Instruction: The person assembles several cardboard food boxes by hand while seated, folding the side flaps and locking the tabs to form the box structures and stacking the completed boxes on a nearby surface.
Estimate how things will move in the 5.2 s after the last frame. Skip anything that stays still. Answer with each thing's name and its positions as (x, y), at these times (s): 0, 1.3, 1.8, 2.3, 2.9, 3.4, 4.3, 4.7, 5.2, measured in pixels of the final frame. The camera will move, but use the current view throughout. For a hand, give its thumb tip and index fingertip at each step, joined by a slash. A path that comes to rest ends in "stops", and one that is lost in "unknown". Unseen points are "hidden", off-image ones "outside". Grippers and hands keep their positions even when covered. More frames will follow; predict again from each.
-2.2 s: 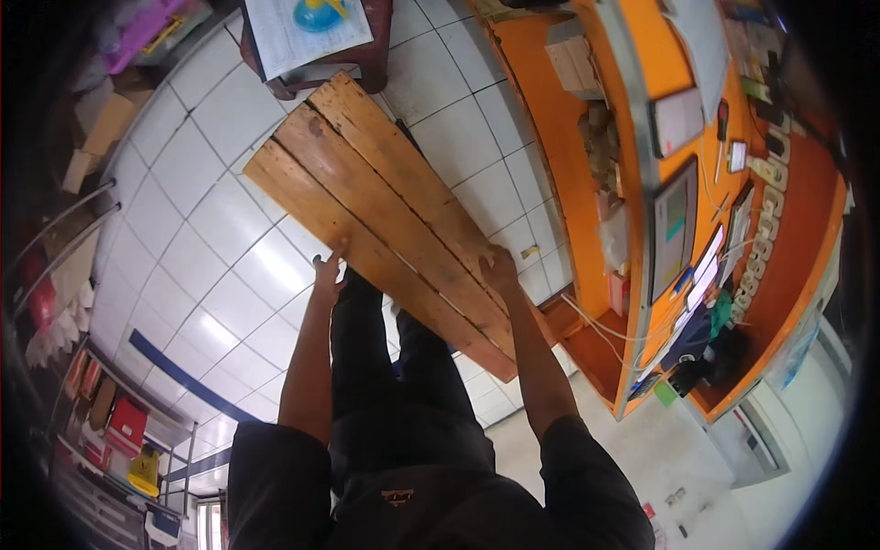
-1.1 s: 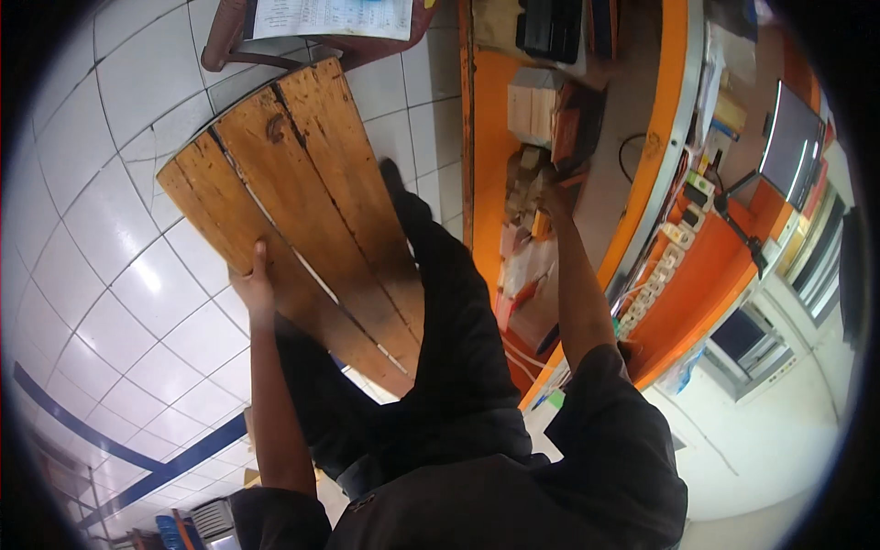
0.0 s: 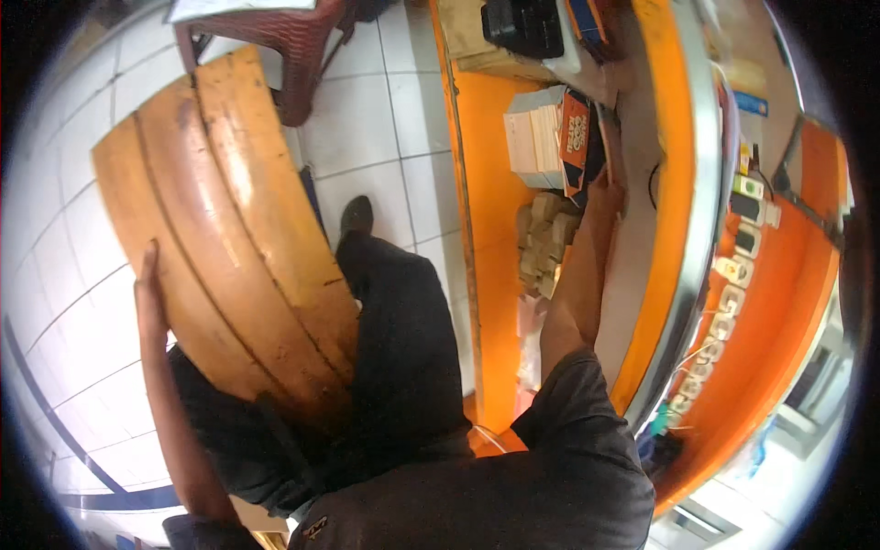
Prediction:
stack of flat cardboard box blanks: (609, 144) (252, 369) (265, 300) (264, 356) (264, 360) (268, 384) (252, 327) (237, 379) (258, 363)
left hand: (148, 248)/(157, 246) (218, 434)/(211, 422) (205, 333)/(203, 322) (206, 359)/(212, 345) (188, 371)/(166, 351) (225, 417)/(223, 390) (235, 377)/(219, 348) (242, 423)/(228, 405) (267, 421)/(252, 410)
right hand: (599, 168)/(601, 166) (320, 334)/(317, 296) (350, 249)/(343, 242) (358, 326)/(337, 316) (357, 331)/(324, 329) (355, 351)/(325, 347) (330, 341)/(338, 286) (311, 409)/(305, 390) (318, 407)/(322, 387)

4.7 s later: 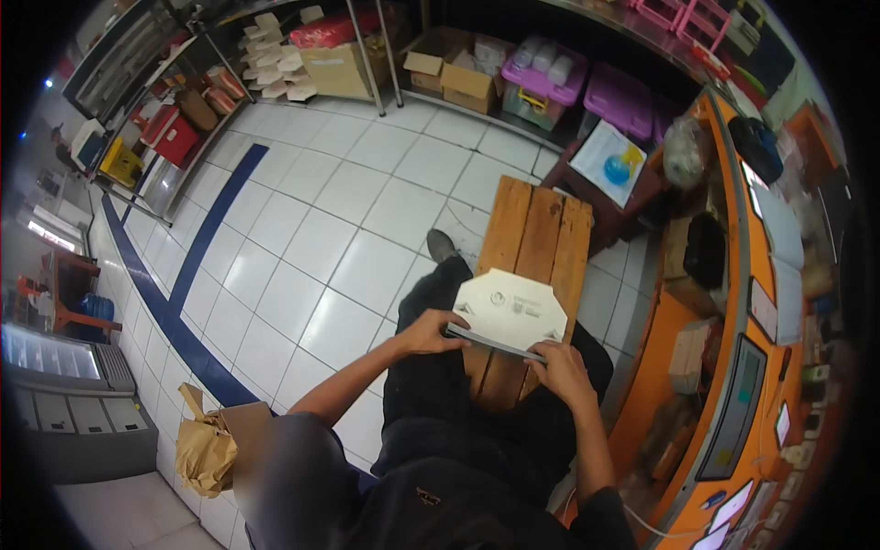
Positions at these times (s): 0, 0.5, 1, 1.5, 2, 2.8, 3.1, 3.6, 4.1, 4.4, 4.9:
left hand: (466, 348)/(466, 336) (470, 368)/(461, 359) (472, 305)/(461, 275) (469, 286)/(473, 271) (478, 262)/(490, 250) (480, 271)/(485, 267) (502, 282)/(506, 277) (509, 291)/(508, 286) (468, 314)/(459, 313) (467, 305)/(460, 306) (461, 320)/(448, 308)
right hand: (530, 360)/(535, 351) (512, 383)/(517, 382) (497, 371)/(501, 370) (512, 275)/(522, 249) (524, 289)/(527, 273) (515, 296)/(513, 287) (522, 295)/(529, 277) (542, 300)/(545, 292) (553, 293)/(557, 281) (485, 366)/(489, 338) (501, 360)/(498, 346)

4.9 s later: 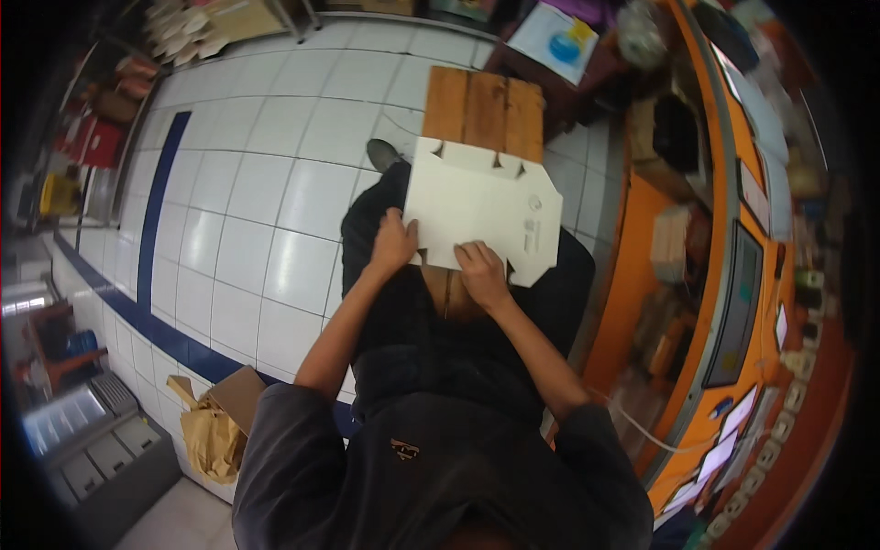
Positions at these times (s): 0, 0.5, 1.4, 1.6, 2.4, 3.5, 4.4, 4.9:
stack of flat cardboard box blanks: (480, 209) (487, 203) (513, 198) (518, 201) (489, 212) (488, 209) (499, 192) (499, 192)
left hand: (413, 222)/(398, 212) (434, 260)/(438, 254) (409, 244)/(415, 237) (417, 240)/(423, 237) (495, 297)/(487, 292) (412, 272)/(401, 258) (437, 247)/(433, 252) (428, 186)/(417, 188)
right hand: (464, 261)/(459, 246) (469, 261)/(464, 252) (460, 247)/(465, 224) (494, 266)/(501, 242) (525, 219)/(526, 222) (454, 229)/(456, 237) (438, 243)/(440, 249) (429, 254)/(429, 243)

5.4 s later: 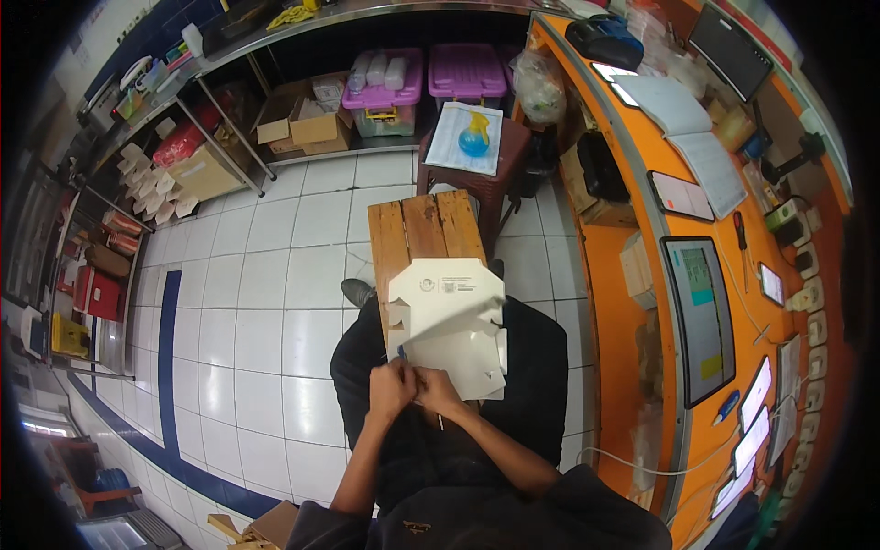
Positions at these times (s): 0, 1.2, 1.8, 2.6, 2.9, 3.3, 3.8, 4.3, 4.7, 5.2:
stack of flat cardboard box blanks: (445, 291) (445, 291) (445, 291) (445, 291) (445, 291) (445, 291) (445, 291) (445, 291) (445, 291) (447, 338)
blue and white cardboard food box: (448, 344) (438, 404) (444, 407) (421, 398) (440, 409) (461, 403) (466, 407) (445, 375) (461, 327) (444, 249)
left hand: (408, 364)/(404, 374) (425, 464)/(442, 454) (391, 460)/(406, 458) (399, 454)/(407, 450) (403, 459)/(406, 454) (428, 448)/(431, 437) (426, 449)/(420, 449) (454, 442)/(444, 443) (425, 407)/(433, 399) (414, 299)/(424, 294)
right hand: (410, 380)/(407, 375) (470, 459)/(469, 454) (539, 453)/(539, 448) (460, 457)/(455, 440) (461, 440)/(464, 440) (450, 453)/(452, 449) (477, 456)/(480, 452) (465, 432)/(467, 430) (461, 408)/(462, 388) (465, 340)/(476, 309)

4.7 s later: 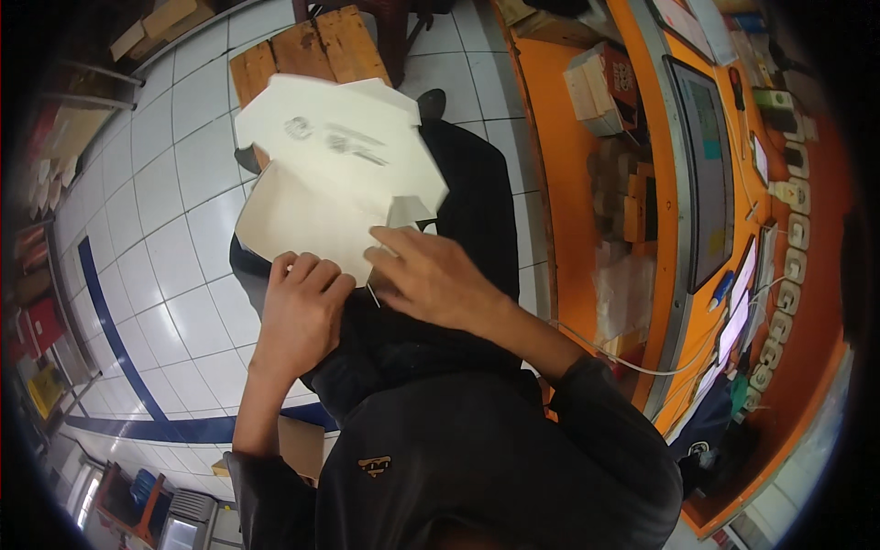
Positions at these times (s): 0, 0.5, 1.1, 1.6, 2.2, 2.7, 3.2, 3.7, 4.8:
stack of flat cardboard box blanks: (371, 94) (342, 193) (338, 163) (323, 185) stops
blue and white cardboard food box: (337, 192) (272, 69) (252, 46) (202, 60) stops
blue and white cardboard food box: hidden hidden hidden (354, 178) (347, 176) (345, 179) (339, 180) (352, 195) (347, 222)
left hand: (339, 298)/(346, 286) (296, 152)/(310, 140) (292, 105)/(291, 95) (304, 270)/(281, 258) (333, 251)/(331, 254) (293, 224)/(294, 225) (280, 174)/(274, 186) (308, 218)/(306, 230) (294, 233)/(311, 227)
right hand: (386, 286)/(380, 260) (375, 187)/(382, 144) (286, 234)/(316, 181) (335, 210)/(334, 217) (328, 217)/(336, 230) (326, 234)/(325, 226) (327, 242)/(325, 231) (329, 240)/(322, 234) (416, 299)/(395, 268)

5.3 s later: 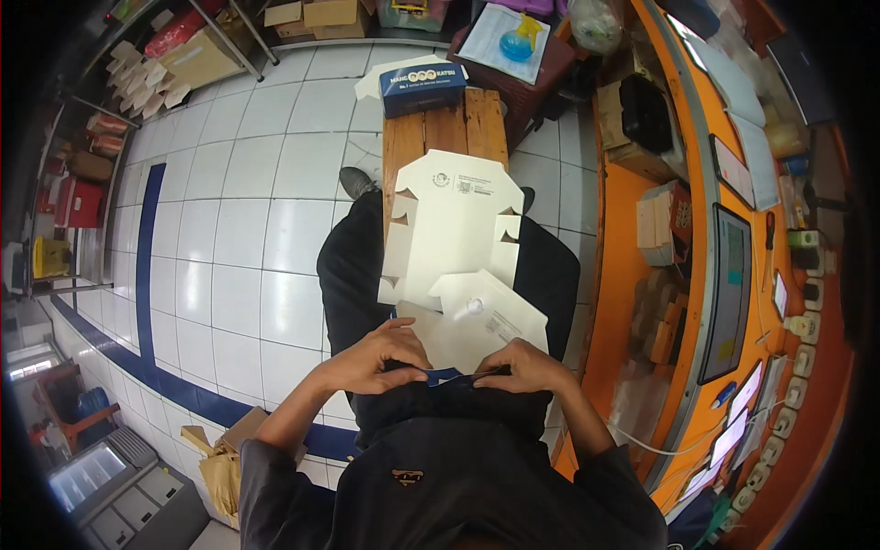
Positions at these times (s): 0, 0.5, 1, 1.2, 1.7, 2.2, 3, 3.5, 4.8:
blue and white cardboard food box: (470, 327) (467, 331) (467, 336) (466, 337) (472, 334) (466, 329) (466, 312) (451, 283) (432, 93)
left hand: (419, 381)/(424, 377) (419, 379)/(417, 375) (431, 383)/(432, 373) (427, 375)/(427, 370) (427, 368)/(428, 366) (434, 369)/(428, 367) (448, 359)/(442, 360) (452, 337)/(445, 335) (441, 134)/(450, 129)
right hand: (479, 383)/(477, 378) (471, 377)/(467, 374) (454, 389)/(458, 387) (454, 386)/(458, 384) (450, 383)/(460, 378) (483, 376)/(490, 372) (480, 360)/(493, 352) (464, 352)/(464, 318) (461, 128)/(479, 98)

